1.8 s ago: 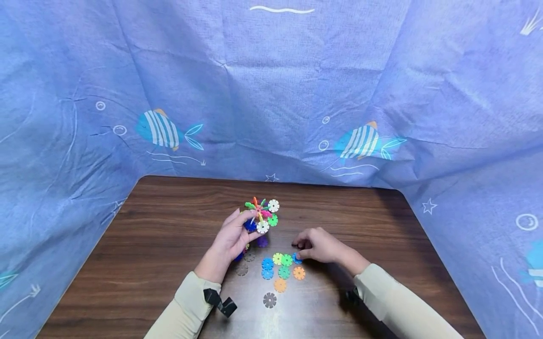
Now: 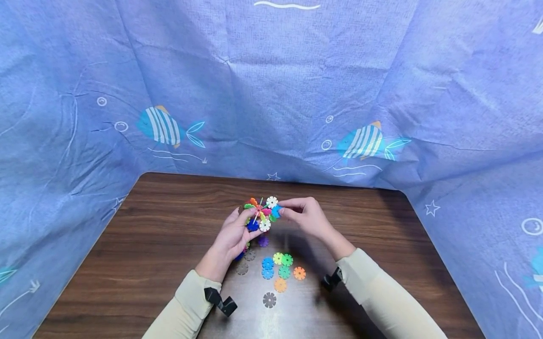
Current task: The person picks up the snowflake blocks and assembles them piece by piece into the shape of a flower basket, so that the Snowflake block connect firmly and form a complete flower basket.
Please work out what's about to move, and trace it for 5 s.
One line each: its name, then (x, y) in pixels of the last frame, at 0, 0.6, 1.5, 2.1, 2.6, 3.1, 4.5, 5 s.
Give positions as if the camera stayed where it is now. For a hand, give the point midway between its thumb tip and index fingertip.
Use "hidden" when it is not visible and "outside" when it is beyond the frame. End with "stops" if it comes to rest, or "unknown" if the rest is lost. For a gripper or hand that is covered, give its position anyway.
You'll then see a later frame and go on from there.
blue snowflake block: (276, 212) (274, 212) (268, 202) (269, 201) (271, 201) (271, 200) (273, 203) (275, 203)
green snowflake block: (288, 260) (288, 260) (288, 260) (286, 256) (283, 217) (275, 212) stops
right hand: (278, 209) (276, 212) (283, 250) (282, 258) (284, 218) (279, 215) stops

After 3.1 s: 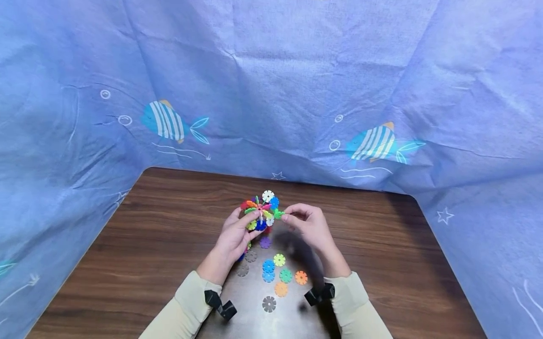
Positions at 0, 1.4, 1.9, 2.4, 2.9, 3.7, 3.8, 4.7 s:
multicolored snowflake block basket: (260, 211) (263, 213) (264, 213) (265, 215) (266, 215) (271, 222) (270, 223) (271, 228)
left hand: (255, 208) (260, 210) (262, 211) (263, 213) (257, 208) (260, 212) (261, 212) (268, 219)

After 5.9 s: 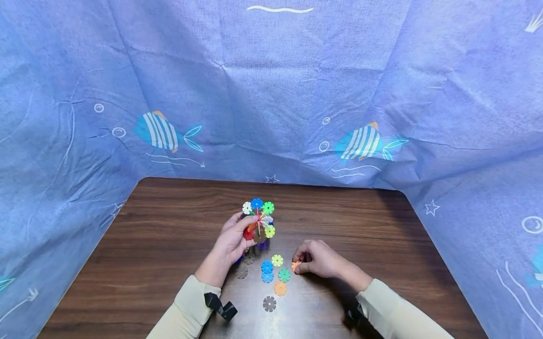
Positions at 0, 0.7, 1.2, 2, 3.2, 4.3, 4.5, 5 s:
multicolored snowflake block basket: (259, 220) (258, 220) (259, 219) (262, 221) (274, 232) (253, 219) (254, 219) (258, 222)
blue snowflake block: (257, 203) (257, 202) (256, 203) (261, 205) (274, 221) hidden hidden (276, 206)
green snowflake block: (268, 208) (268, 207) (267, 207) (272, 210) (284, 223) (264, 208) (266, 209) (270, 213)
orange snowflake block: (296, 266) (291, 235) (280, 213) (279, 219) (290, 233) (267, 219) (267, 220) (271, 224)
left hand: (252, 215) (253, 213) (249, 214) (255, 214) (270, 224) (243, 210) (244, 211) (249, 214)
right hand: (296, 269) (291, 239) (283, 213) (282, 217) (282, 213) (271, 223) (271, 222) (280, 212)

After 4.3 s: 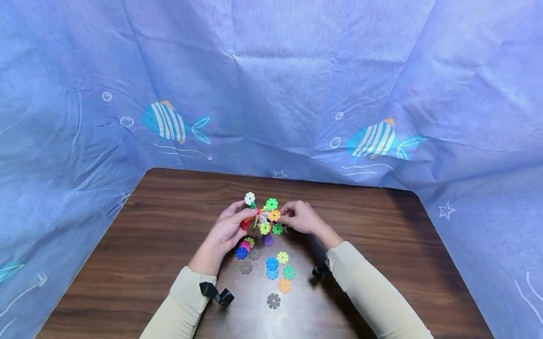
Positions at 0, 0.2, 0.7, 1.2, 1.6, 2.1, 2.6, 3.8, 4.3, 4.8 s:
multicolored snowflake block basket: (260, 216) (261, 216) (265, 219) (271, 224) (274, 227) (275, 226) (275, 225) (275, 221) stops
blue snowflake block: hidden hidden (284, 203) (288, 198) (286, 199) (284, 198) (282, 199) (277, 203) stops
green snowflake block: (271, 204) (273, 205) (278, 209) (283, 216) (286, 219) (288, 218) (289, 215) hidden (282, 208) (283, 210)
orange snowflake block: (275, 216) (275, 217) (278, 221) (285, 228) (287, 232) (289, 230) (290, 228) (290, 224) (287, 218) (289, 219)
left hand: (250, 206) (251, 206) (256, 210) (264, 216) (267, 218) (268, 218) (269, 216) (268, 214) stops
right hand: (278, 220) (278, 219) (287, 209) (290, 205) (289, 201) (282, 203) (280, 204) (273, 212) (278, 199) (279, 203)

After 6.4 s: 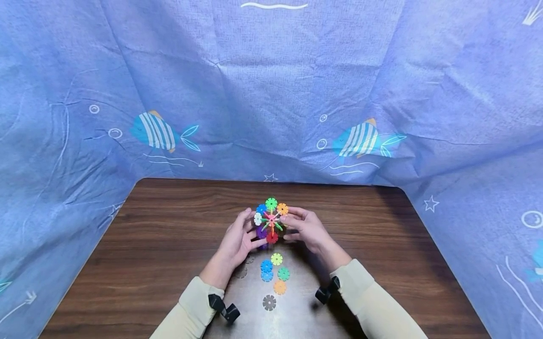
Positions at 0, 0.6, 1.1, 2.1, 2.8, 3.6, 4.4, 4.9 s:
multicolored snowflake block basket: (271, 220) (270, 228) (268, 221) (241, 203) (252, 209) (259, 212) (258, 212) (245, 203)
blue snowflake block: (262, 209) (261, 218) (255, 213) (228, 200) (239, 205) (247, 208) (245, 209) (230, 201)
green snowflake block: (271, 203) (269, 212) (263, 204) (233, 190) (245, 195) (252, 198) (251, 198) (235, 191)
orange snowflake block: (283, 209) (279, 213) (275, 205) (245, 188) (257, 194) (264, 197) (262, 197) (246, 188)
purple snowflake block: (263, 246) hidden hidden (262, 245) (274, 210) (277, 214) (274, 213) (260, 202)
left hand: (254, 211) (263, 217) (256, 211) (228, 199) (240, 203) (248, 206) (246, 206) (232, 199)
right hand: (282, 215) (279, 220) (281, 211) (262, 247) (277, 211) (279, 212) (277, 210) (277, 242)

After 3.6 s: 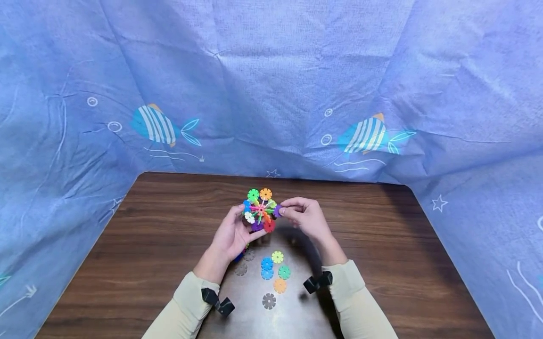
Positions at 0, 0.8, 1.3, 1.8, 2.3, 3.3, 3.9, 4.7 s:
multicolored snowflake block basket: (260, 210) (259, 210) (245, 201) (249, 203) (253, 207) (268, 218) (269, 219) (261, 210)
blue snowflake block: (248, 205) (246, 207) (231, 198) (234, 201) (239, 203) (255, 212) (256, 214) (249, 208)
green snowflake block: (253, 195) (252, 196) (235, 188) (240, 190) (245, 193) (262, 202) (262, 204) (251, 196)
orange snowflake block: (266, 194) (264, 195) (247, 185) (252, 188) (257, 192) (274, 202) (274, 204) (264, 194)
purple snowflake block: (278, 212) (276, 211) (262, 200) (264, 204) (268, 208) (283, 223) (284, 225) (277, 212)
yellow-green snowflake block: (277, 257) (277, 257) (277, 257) (276, 255) (282, 245) (283, 211) (282, 213) (273, 200)
left hand: (249, 203) (247, 203) (232, 195) (234, 198) (239, 201) (256, 210) (259, 211) (250, 204)
right hand: (280, 210) (279, 207) (278, 240) (276, 258) (283, 243) (286, 207) (284, 210) (280, 212)

